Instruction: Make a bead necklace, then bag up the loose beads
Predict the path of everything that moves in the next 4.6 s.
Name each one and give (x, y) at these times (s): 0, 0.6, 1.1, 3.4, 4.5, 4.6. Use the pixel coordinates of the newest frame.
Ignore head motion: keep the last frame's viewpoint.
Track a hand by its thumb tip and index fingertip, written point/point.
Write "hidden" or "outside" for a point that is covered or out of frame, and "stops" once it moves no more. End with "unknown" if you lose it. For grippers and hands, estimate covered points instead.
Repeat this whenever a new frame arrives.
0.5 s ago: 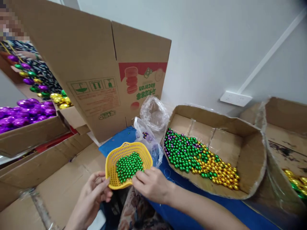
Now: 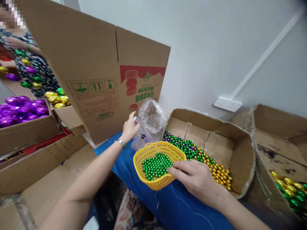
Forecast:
yellow plastic basket: (158, 165) (127, 144) (137, 134) hidden hidden hidden
translucent bag of small beads: (142, 136) (141, 157) (133, 152) (141, 143) (143, 138) (139, 140)
left hand: (141, 123)/(135, 112) (116, 130)/(120, 122) (119, 124)/(121, 120) (84, 130)/(80, 126) (151, 100)/(150, 108) (146, 114)/(145, 112)
right hand: (176, 172)/(170, 171) (141, 145)/(138, 145) (147, 136)/(147, 137) (145, 178)/(138, 168) (142, 108)/(144, 98) (142, 110)/(143, 104)

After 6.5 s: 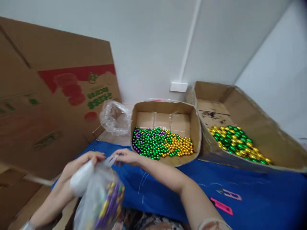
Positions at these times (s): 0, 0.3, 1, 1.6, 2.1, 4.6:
translucent bag of small beads: (101, 197) (109, 161) (106, 169) (92, 173) hidden (89, 162)
shallow cardboard bead box: (166, 132) (166, 132) (166, 132) (166, 132) (166, 132) (150, 105)
right hand: (112, 160)/(110, 161) (111, 155)/(110, 149) (109, 165)/(104, 152) (108, 156)/(106, 146) (206, 155)/(208, 153) (173, 111)/(168, 109)

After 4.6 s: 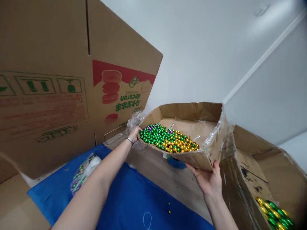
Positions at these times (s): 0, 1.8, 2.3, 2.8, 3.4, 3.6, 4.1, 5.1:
crinkled clear plastic bag: (136, 125) (136, 125) (136, 125) (136, 125) (136, 125) (136, 125) (136, 125) (113, 142)
shallow cardboard bead box: (185, 135) (168, 127) (167, 131) (167, 131) (171, 130) (170, 129) (175, 139) (175, 141)
right hand: (216, 158)/(206, 151) (193, 156)/(187, 148) (191, 168)/(186, 156) (192, 170)/(190, 158) (190, 160)/(199, 147) (183, 159)/(191, 142) (158, 151)/(167, 147) (142, 175)/(154, 163)

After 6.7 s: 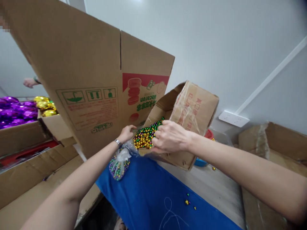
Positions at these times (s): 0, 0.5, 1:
crinkled clear plastic bag: (132, 146) (134, 151) (146, 162)
shallow cardboard bead box: (178, 125) (180, 126) (197, 135)
left hand: (131, 135)/(137, 129) (137, 144)/(140, 136) (149, 154)/(150, 142)
right hand: (151, 148)/(161, 142) (156, 149)/(166, 143) (176, 167)/(186, 164)

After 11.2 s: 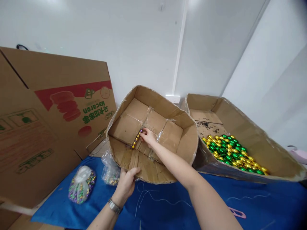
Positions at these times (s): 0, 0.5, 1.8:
shallow cardboard bead box: (152, 135) (152, 133) (139, 120)
small bunch of gold and purple beads: (137, 139) (136, 139) (150, 133)
left hand: (140, 168)/(133, 161) (139, 166)/(134, 158) (130, 149)/(125, 148)
right hand: (140, 133)/(140, 129) (138, 135)/(138, 133) (146, 128)/(146, 132)

